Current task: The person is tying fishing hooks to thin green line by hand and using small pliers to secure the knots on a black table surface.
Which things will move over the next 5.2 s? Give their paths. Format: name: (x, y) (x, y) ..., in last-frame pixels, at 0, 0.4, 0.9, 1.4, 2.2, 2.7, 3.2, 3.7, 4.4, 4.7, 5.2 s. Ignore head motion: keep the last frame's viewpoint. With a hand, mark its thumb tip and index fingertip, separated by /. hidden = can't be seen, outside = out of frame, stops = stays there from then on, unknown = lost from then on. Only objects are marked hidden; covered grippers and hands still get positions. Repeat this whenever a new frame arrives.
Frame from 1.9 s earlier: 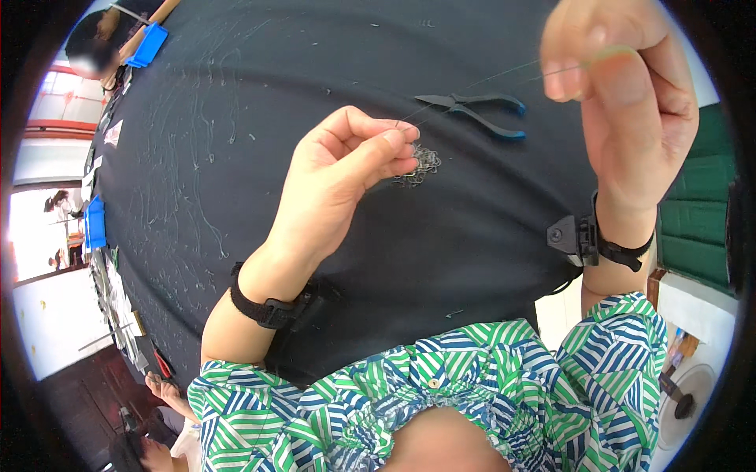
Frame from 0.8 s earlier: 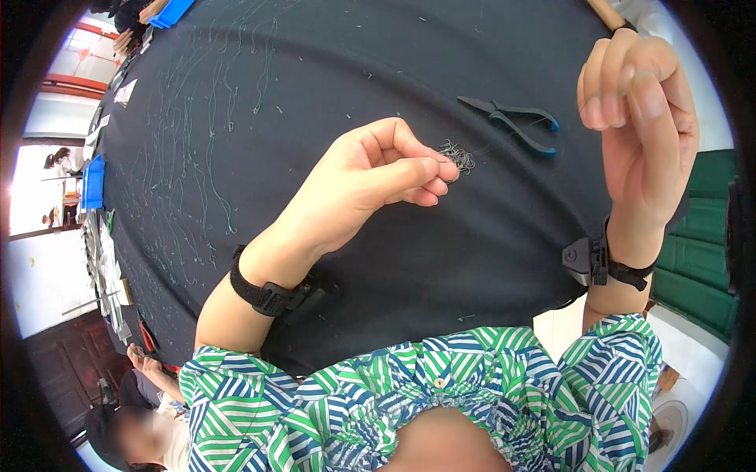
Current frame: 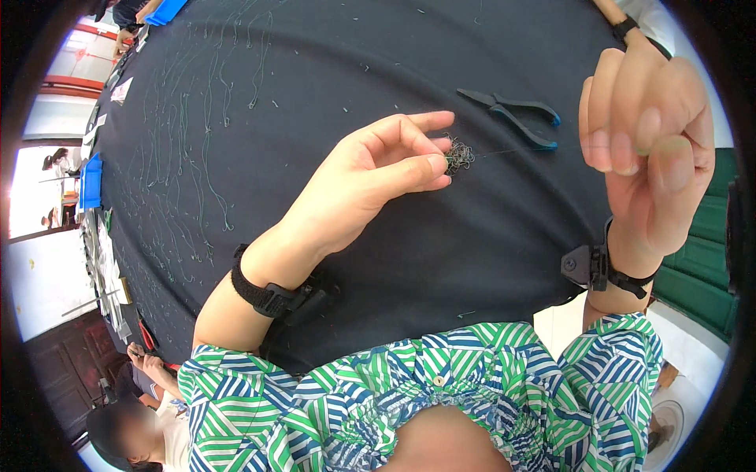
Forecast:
thin green fishing line with hook: (502, 151) (507, 164) (506, 194) (500, 193) (480, 133) (433, 152) (432, 140) (432, 141) (439, 146) (451, 124) (390, 96)
left hand: (438, 160)/(434, 164) (441, 170)/(431, 170) (453, 190)/(443, 191) (451, 191)/(442, 191) (416, 156)/(407, 154) (419, 149)/(416, 150) (405, 119)/(418, 128) (418, 141)/(420, 146) (429, 150)/(428, 145) (421, 139)/(416, 139) (279, 142)/(278, 145)
right hand: (681, 169)/(642, 135) (692, 173)/(646, 136) (697, 192)/(653, 154) (698, 214)/(655, 170) (542, 64)/(542, 57) (454, 158)/(444, 125) (455, 145)/(459, 138) (459, 145)/(456, 137) (462, 152)/(461, 142) (502, 115)/(508, 112) (518, 71)/(526, 79)

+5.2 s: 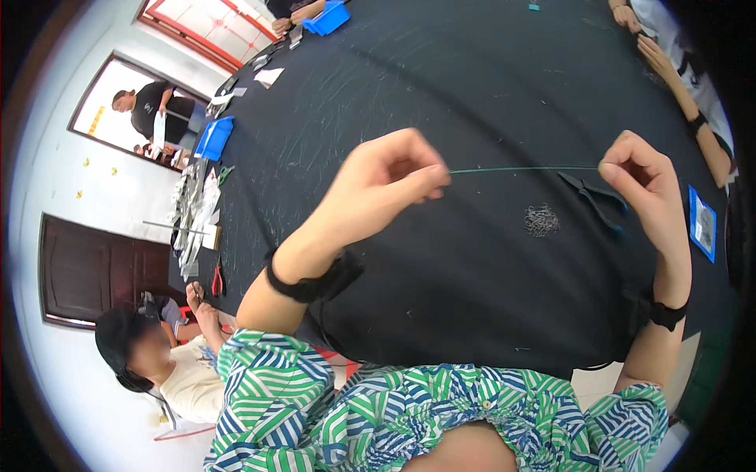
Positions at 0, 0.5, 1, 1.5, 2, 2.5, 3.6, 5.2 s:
thin green fishing line with hook: (520, 169) (315, 196) (267, 133) (274, 147) hidden hidden hidden hidden
left hand: (443, 175)/(440, 177) (285, 175)/(286, 176) (256, 110)/(260, 118) (267, 130)/(269, 131) (264, 124)/(266, 130) (317, 99)/(317, 108) (495, 346)/(540, 314) (494, 360)/(543, 327)
right hand: (605, 169)/(610, 176) (584, 236)/(590, 233) (585, 221)/(591, 223) (590, 217)/(595, 218) (588, 217)/(591, 213) (611, 192)/(614, 179) (612, 180)/(621, 156) (583, 163)/(577, 141)

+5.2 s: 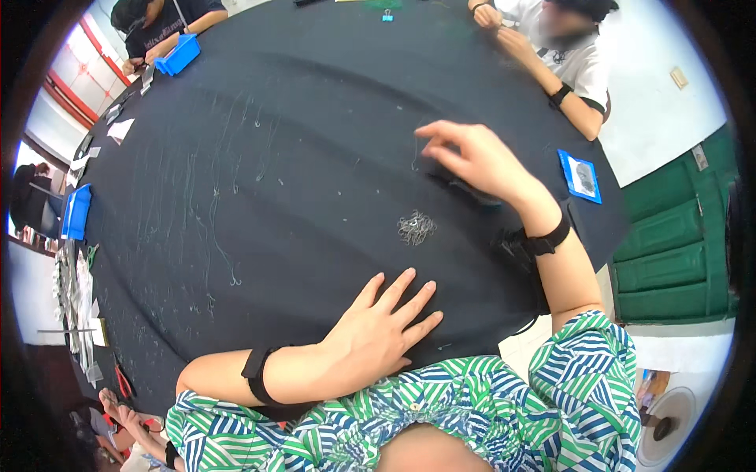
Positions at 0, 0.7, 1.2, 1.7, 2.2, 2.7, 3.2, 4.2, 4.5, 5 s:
thin green fishing line with hook: (416, 149) (416, 168) (425, 189) (389, 231) (380, 228) (378, 222) (376, 225) (367, 280) (366, 258) (362, 258)
left hand: (407, 362)/(439, 315) (402, 359)/(432, 314) (390, 307)/(406, 271) (384, 245)/(383, 240) (376, 234)/(373, 234) (370, 226)/(370, 226) (360, 220)/(362, 216) (372, 232)/(371, 213) (364, 239)/(363, 217) (379, 252)/(380, 221)
right hand: (432, 154)/(422, 136) (423, 166)/(426, 159) (433, 187)/(436, 180) (394, 220)/(395, 221) (391, 208)/(391, 209) (391, 225)/(393, 223) (387, 230)/(390, 228) (397, 233)/(399, 226) (409, 217)/(410, 212) (407, 222)/(406, 218)

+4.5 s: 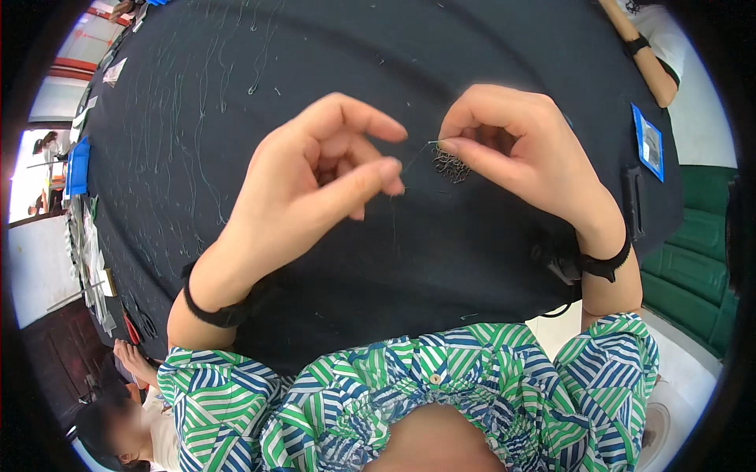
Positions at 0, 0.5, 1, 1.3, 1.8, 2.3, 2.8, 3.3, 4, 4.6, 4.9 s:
thin green fishing line with hook: (395, 195) (388, 195) (389, 208) (391, 210) (389, 211) (380, 219) (381, 239) (404, 251) (397, 245) stops
small metal fishing hook: hidden hidden (445, 193) (445, 193) (445, 193) (445, 193) (445, 193) (445, 193) (437, 189) (456, 121) (447, 119)
left hand: (394, 171)/(394, 138) (414, 192)/(418, 145) (399, 171)/(401, 153) (410, 169)/(419, 126) (405, 166)/(404, 153) (368, 68)/(388, 83) (386, 78)/(394, 92) (417, 132)/(419, 145) (396, 121)/(406, 131) stops
right hand: (458, 144)/(461, 139) (456, 151)/(456, 146) (455, 160)/(457, 153) (454, 162)/(460, 157) (450, 165)/(459, 159) (428, 256)/(408, 216) (456, 339)/(436, 311) (451, 146)/(460, 136) (454, 187)/(458, 181) (472, 126)/(472, 116) (467, 121)/(454, 112)

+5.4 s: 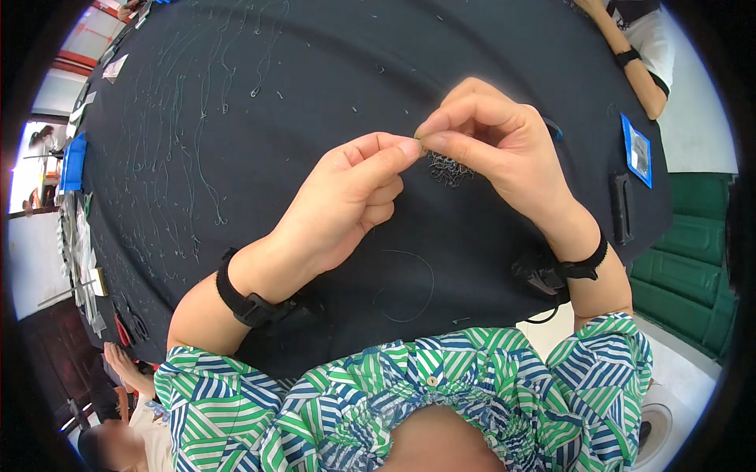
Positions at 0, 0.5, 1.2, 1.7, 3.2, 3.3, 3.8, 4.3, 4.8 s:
small metal fishing hook: (422, 143) (420, 140) (421, 143) (425, 156) stops
right hand: (435, 142)/(427, 136) (438, 139)/(432, 132) (444, 149)/(449, 138) (446, 160)/(449, 156) (444, 161)/(444, 150) (448, 156)/(446, 144) (449, 162)/(445, 149) (436, 173)/(439, 155) (439, 167)/(442, 152)

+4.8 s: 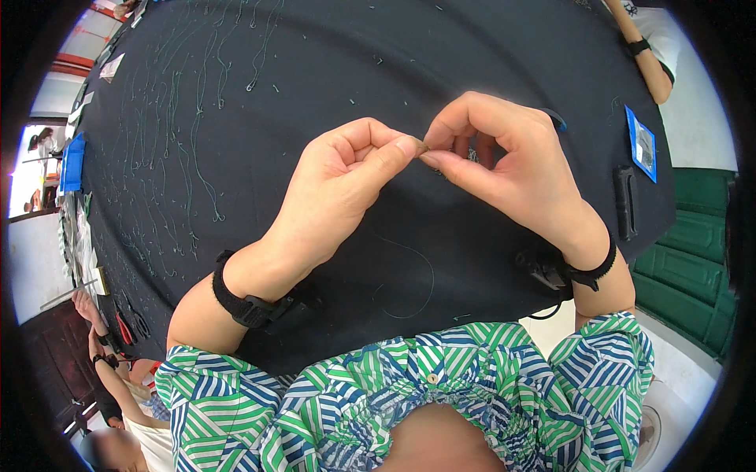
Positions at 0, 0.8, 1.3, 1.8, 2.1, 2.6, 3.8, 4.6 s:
thin green fishing line with hook: (404, 245) (406, 246) (403, 244) (412, 258) (419, 253) (384, 225) (452, 107) (401, 196)
small metal fishing hook: (423, 147) (425, 147) (424, 149) (427, 155) (425, 151) (409, 127) (387, 113) (427, 154)
left hand: (407, 143)/(414, 153) (409, 141)/(419, 151) (409, 143)/(412, 151) (417, 154)/(414, 159) (416, 150)/(410, 157) (396, 127)/(399, 132) (377, 111)/(383, 119) (415, 154)/(416, 158)
right hand: (439, 158)/(443, 142) (447, 153)/(453, 141) (445, 155)/(452, 145) (448, 157)/(454, 150) (447, 152)/(457, 146) (432, 142)/(424, 115) (591, 43)/(580, 52) (469, 135)/(457, 90)

